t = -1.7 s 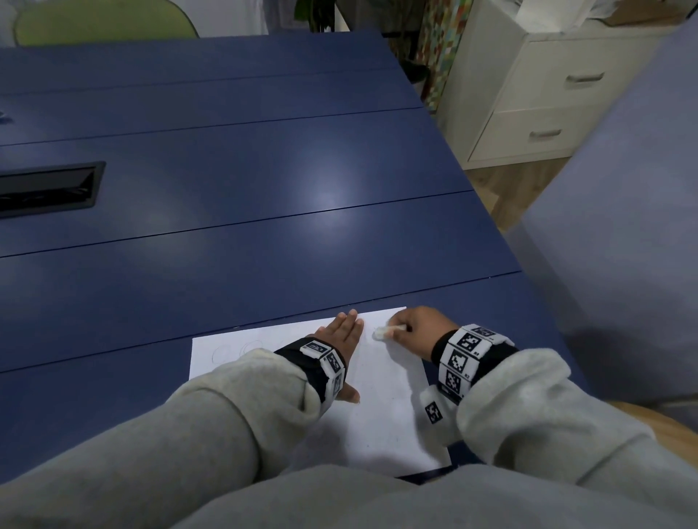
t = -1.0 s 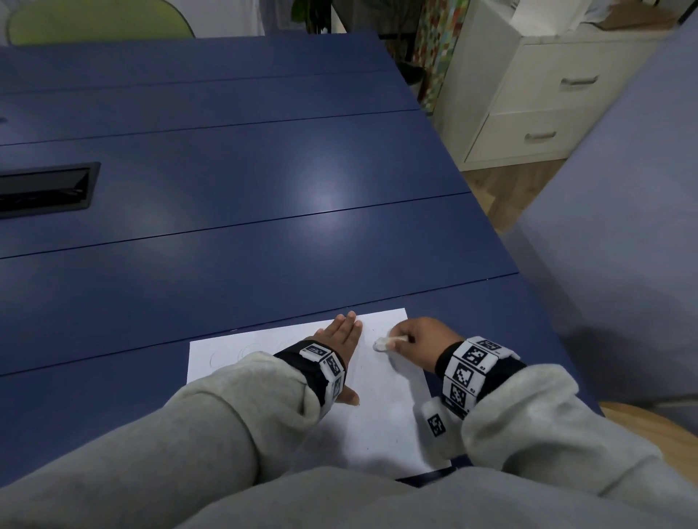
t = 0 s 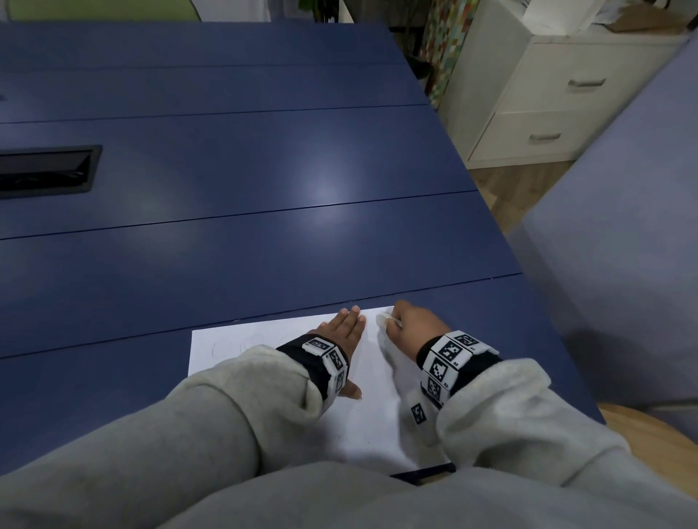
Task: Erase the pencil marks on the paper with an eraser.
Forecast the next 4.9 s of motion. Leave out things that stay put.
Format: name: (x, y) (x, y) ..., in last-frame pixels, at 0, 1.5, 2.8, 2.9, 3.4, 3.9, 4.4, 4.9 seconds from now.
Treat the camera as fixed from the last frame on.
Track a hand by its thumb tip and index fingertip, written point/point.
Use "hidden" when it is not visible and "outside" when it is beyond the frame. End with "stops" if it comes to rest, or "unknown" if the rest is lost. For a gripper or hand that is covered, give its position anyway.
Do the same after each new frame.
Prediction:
small white eraser: (387, 319) (415, 331) (375, 330) (375, 330) (384, 343) (367, 322) (365, 327) (367, 330)
left hand: (361, 391)/(361, 312) (356, 385)/(356, 309) (349, 386)/(354, 305) (349, 386)/(355, 306) (350, 383)/(350, 304) stops
right hand: (391, 317)/(399, 321) (414, 329)/(424, 335) (374, 329)/(379, 339) (376, 329)/(378, 337) (376, 343)/(388, 342) (367, 326)/(370, 331) (365, 328)/(370, 333) (368, 329)/(374, 339)

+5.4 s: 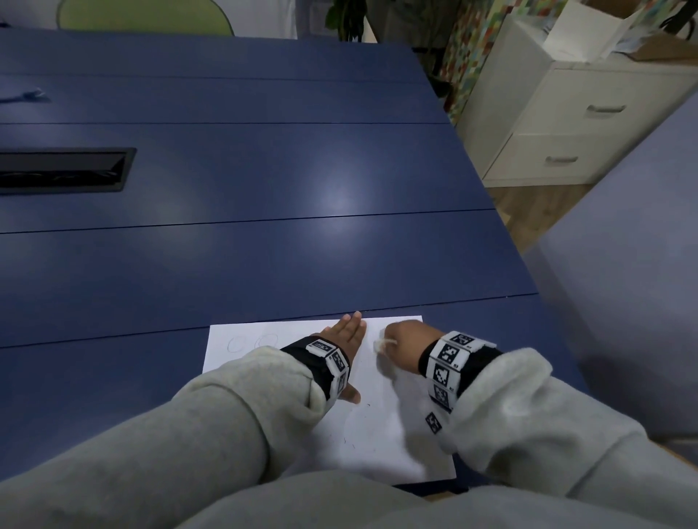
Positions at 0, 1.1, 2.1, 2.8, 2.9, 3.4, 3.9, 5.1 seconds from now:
small white eraser: (383, 345) (399, 335) (390, 326) (385, 335) (386, 330) (383, 355) (396, 332) (392, 340)
right hand: (387, 342)/(392, 353) (400, 330)/(403, 343) (392, 322)/(395, 335) (384, 332)/(393, 345) (386, 327)/(393, 340) (382, 351)/(391, 363) (394, 329)/(397, 340) (389, 336)/(397, 348)

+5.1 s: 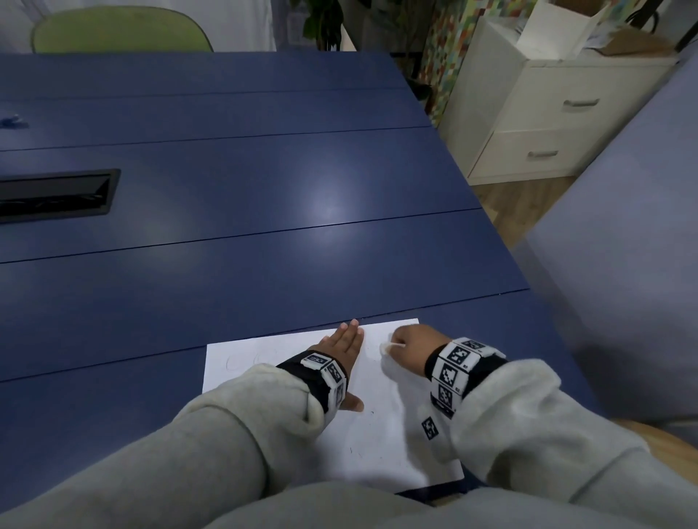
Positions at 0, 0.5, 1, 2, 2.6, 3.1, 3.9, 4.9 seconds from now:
small white eraser: (390, 346) (394, 355) (384, 349) (378, 312) (353, 348) (352, 348) (357, 353) (362, 355)
left hand: (363, 402)/(359, 325) (328, 381)/(327, 318) (328, 406)/(335, 325) (327, 411)/(338, 328) (327, 410)/(349, 325) stops
right hand: (388, 342)/(397, 354) (386, 350)/(401, 363) (384, 344)/(393, 358) (376, 306)/(385, 320) (351, 342)/(359, 355) (351, 343)/(358, 355) (353, 347)/(363, 361) (360, 349)/(368, 365)

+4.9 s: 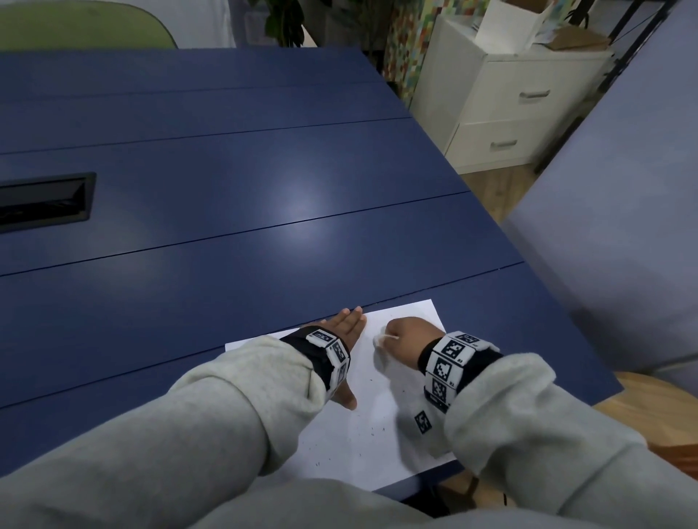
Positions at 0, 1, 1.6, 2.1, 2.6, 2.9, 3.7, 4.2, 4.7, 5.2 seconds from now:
small white eraser: (383, 338) (391, 323) (383, 317) (381, 323) (388, 321) (379, 315) (404, 326) (411, 324) (374, 328) (383, 329)
right hand: (380, 333)/(390, 348) (389, 318)/(397, 333) (384, 315)/(391, 331) (380, 318)/(386, 327) (388, 318)/(393, 331) (383, 311)/(386, 318) (402, 323)/(414, 335) (407, 318)/(420, 329) (375, 329)/(377, 329) (384, 328)/(384, 329)

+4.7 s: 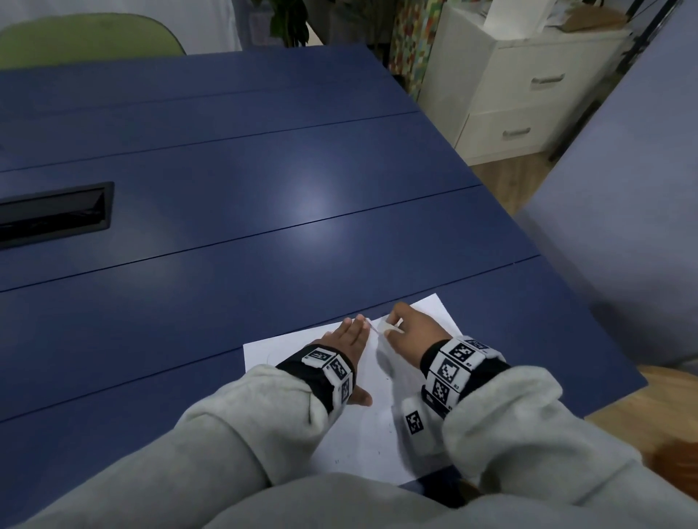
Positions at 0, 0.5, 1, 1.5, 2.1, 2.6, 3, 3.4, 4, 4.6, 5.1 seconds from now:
small white eraser: (388, 327) (397, 328) (394, 324) (381, 348) (404, 335) (376, 326) (367, 330) (358, 347) (386, 306) (362, 340) (376, 329)
left hand: (371, 396)/(366, 318) (369, 399)/(375, 315) (371, 396)/(380, 311) (371, 398)/(378, 310) (343, 393)/(341, 324) (345, 406)/(340, 328) (347, 403)/(340, 327) (348, 402)/(340, 326) (345, 405)/(340, 325) (343, 406)/(350, 321) (344, 407)/(353, 319)
right hand: (389, 328)/(390, 328) (398, 326)/(398, 328) (394, 323)/(394, 321) (374, 348)/(382, 346) (400, 336)/(404, 337) (366, 326)/(373, 322) (360, 326)/(366, 329) (348, 345)/(357, 346) (378, 303)/(385, 306) (361, 336)/(364, 335) (369, 331)/(373, 331)

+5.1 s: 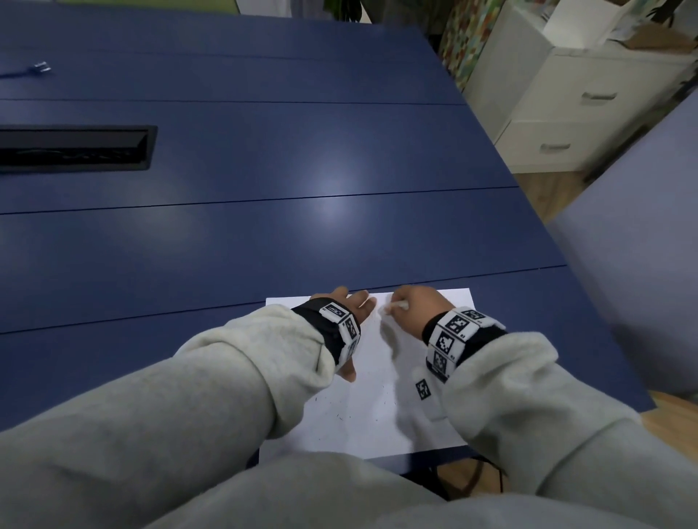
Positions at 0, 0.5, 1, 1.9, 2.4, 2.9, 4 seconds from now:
small white eraser: (394, 307) (382, 330) (404, 310) (386, 318) (404, 300) (396, 317) (384, 324)
right hand: (387, 307)/(390, 309) (378, 327)/(381, 330) (395, 306)/(400, 312) (382, 313)/(388, 320) (401, 297)/(403, 302) (392, 314)/(393, 320) (377, 322)/(379, 323)

